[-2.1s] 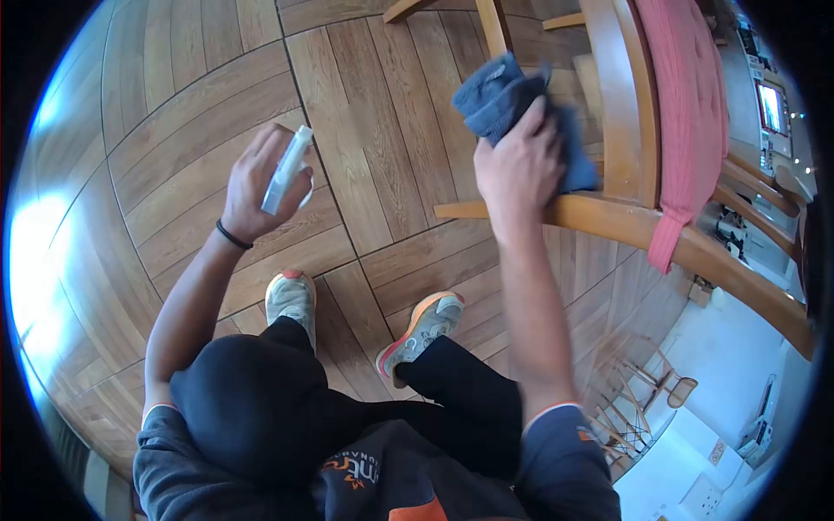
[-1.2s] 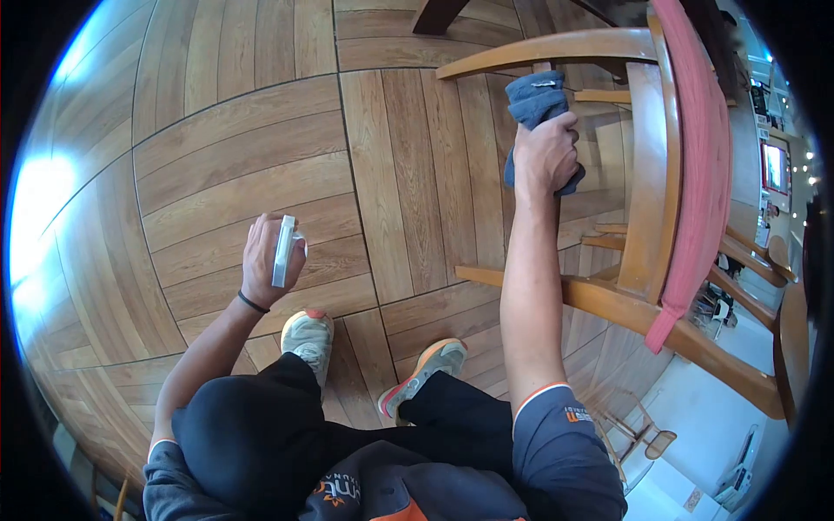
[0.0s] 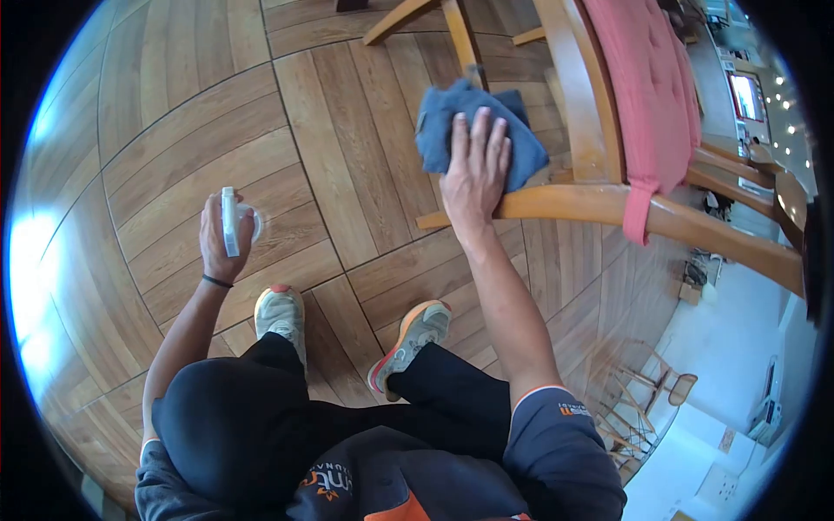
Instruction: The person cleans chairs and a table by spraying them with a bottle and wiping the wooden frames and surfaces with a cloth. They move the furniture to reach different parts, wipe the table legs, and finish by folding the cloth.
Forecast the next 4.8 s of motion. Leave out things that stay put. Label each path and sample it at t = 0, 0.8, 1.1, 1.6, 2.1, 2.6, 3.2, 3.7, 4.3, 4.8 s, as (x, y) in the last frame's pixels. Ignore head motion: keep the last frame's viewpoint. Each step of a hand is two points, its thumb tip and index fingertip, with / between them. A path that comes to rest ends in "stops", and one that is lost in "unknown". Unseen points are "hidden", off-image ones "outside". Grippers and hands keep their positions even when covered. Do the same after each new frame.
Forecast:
clear spray bottle with white trigger: (238, 223) (235, 227) (238, 225) (235, 224) (234, 221) (233, 219) (236, 222) (271, 206) (301, 179) (658, 300)
blue-grey cleaning cloth: (476, 134) (471, 211) (571, 183) (574, 178) (584, 161) (539, 191) (517, 213) (480, 218) (470, 242) (779, 399)
left hand: (246, 212)/(234, 195) (239, 217)/(226, 199) (240, 210)/(227, 191) (236, 214)/(224, 195) (235, 210)/(223, 191) (235, 205)/(223, 186) (238, 209)/(227, 191) (279, 189)/(266, 178) (319, 160)/(303, 135) (698, 260)/(684, 148)
right hand: (464, 150)/(463, 114) (469, 233)/(464, 213) (547, 203)/(552, 181) (555, 200)/(558, 181) (568, 185)/(572, 169) (537, 219)/(533, 201) (497, 249)/(492, 232) (472, 245)/(470, 226) (464, 266)/(454, 255) (783, 388)/(793, 341)

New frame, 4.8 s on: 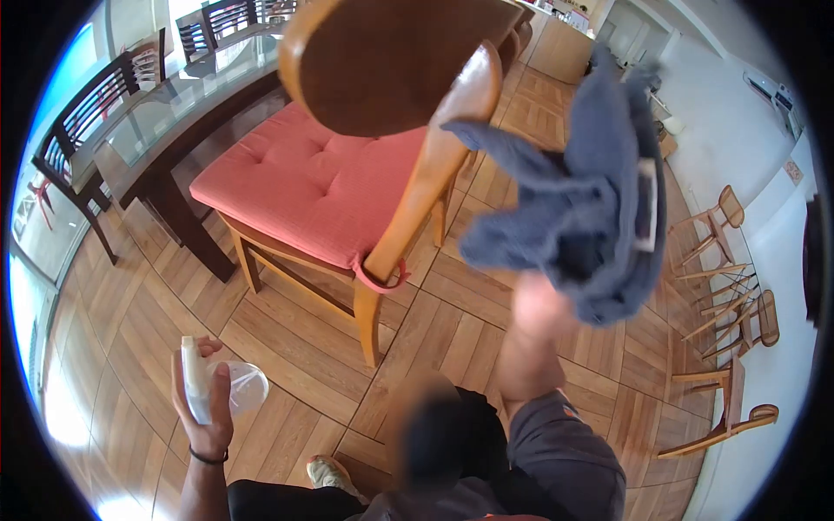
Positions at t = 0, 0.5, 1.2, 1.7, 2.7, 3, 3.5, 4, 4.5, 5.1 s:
clear spray bottle with white trigger: (222, 386) (239, 378) (228, 123) (487, 72) (447, 131) (450, 121) (452, 140) (447, 141) (360, 254) (290, 370)
blue-grey cleaning cloth: (586, 208) (415, 221) (432, 207) (401, 209) (508, 133) (504, 44) (506, 69) (545, 22) outside (444, 30)
left hand: (221, 369)/(209, 351) (239, 362)/(227, 348) (328, 64)/(278, 107) (560, 46)/(410, 89) (489, 106)/(387, 115) (494, 102)/(404, 94) (496, 105)/(412, 93) (486, 115)/(421, 100) (335, 237)/(316, 236) (291, 347)/(270, 295)
right hand: (506, 231)/(502, 159) (374, 241)/(429, 195) (467, 170)/(431, 157) (409, 130)/(378, 128) (479, 147)/(487, 102) (469, 61)/(520, 24) (479, 89)/(486, 69) (528, 20)/(534, 10) outside (390, 50)/outside

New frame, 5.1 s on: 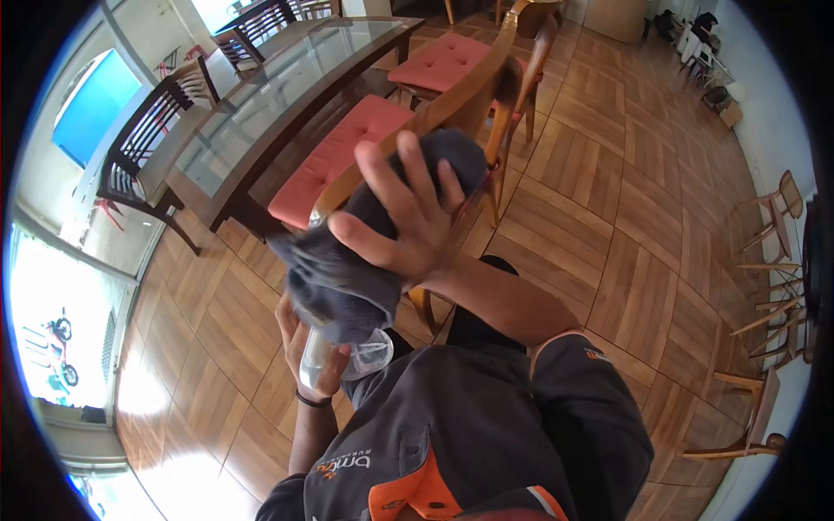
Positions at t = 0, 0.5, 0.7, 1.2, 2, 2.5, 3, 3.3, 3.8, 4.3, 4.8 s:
clear spray bottle with white trigger: (345, 354) (337, 335) (340, 328) (310, 289) hidden hidden outside outside outside outside outside
blue-grey cleaning cloth: (371, 241) (415, 210) (392, 164) (494, 25) (701, 350) (729, 208) (690, 99) (604, 25) outside outside outside
left hand: (345, 344)/(336, 313) (333, 323)/(321, 301) (336, 311)/(324, 296) (311, 263)/(303, 256) unknown
right hand: (352, 253)/(327, 214) (398, 258)/(386, 231) (364, 243)/(334, 179) (499, 28)/(491, 16) (712, 334)/(704, 343) (734, 198)/(729, 210) (687, 96)/(690, 108) (624, 36)/(627, 45) outside outside outside

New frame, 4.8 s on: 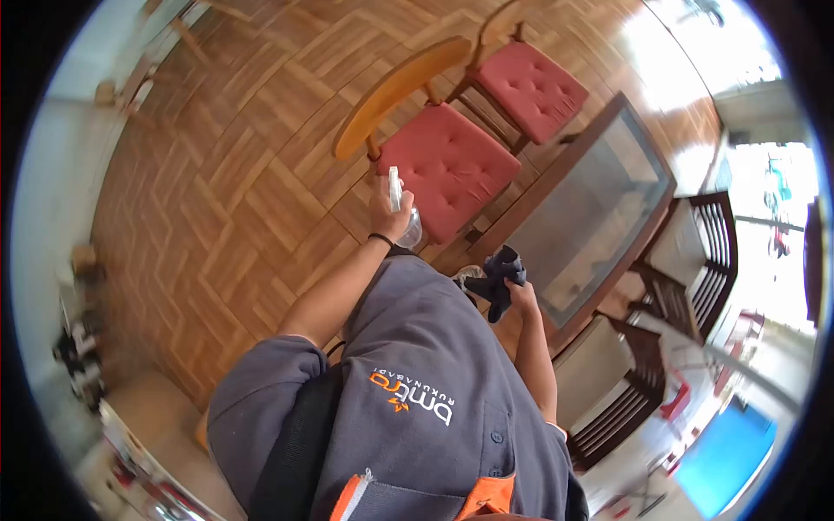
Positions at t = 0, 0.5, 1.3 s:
clear spray bottle with white trigger: (403, 214) (399, 218) (477, 161)
blue-grey cleaning cloth: (498, 280) (530, 290) (533, 265)
left hand: (407, 191)/(400, 183) (395, 195)/(385, 192) (484, 138)/(474, 133)
right hand: (504, 277)/(505, 282) (535, 286)/(539, 289) (538, 266)/(539, 267)

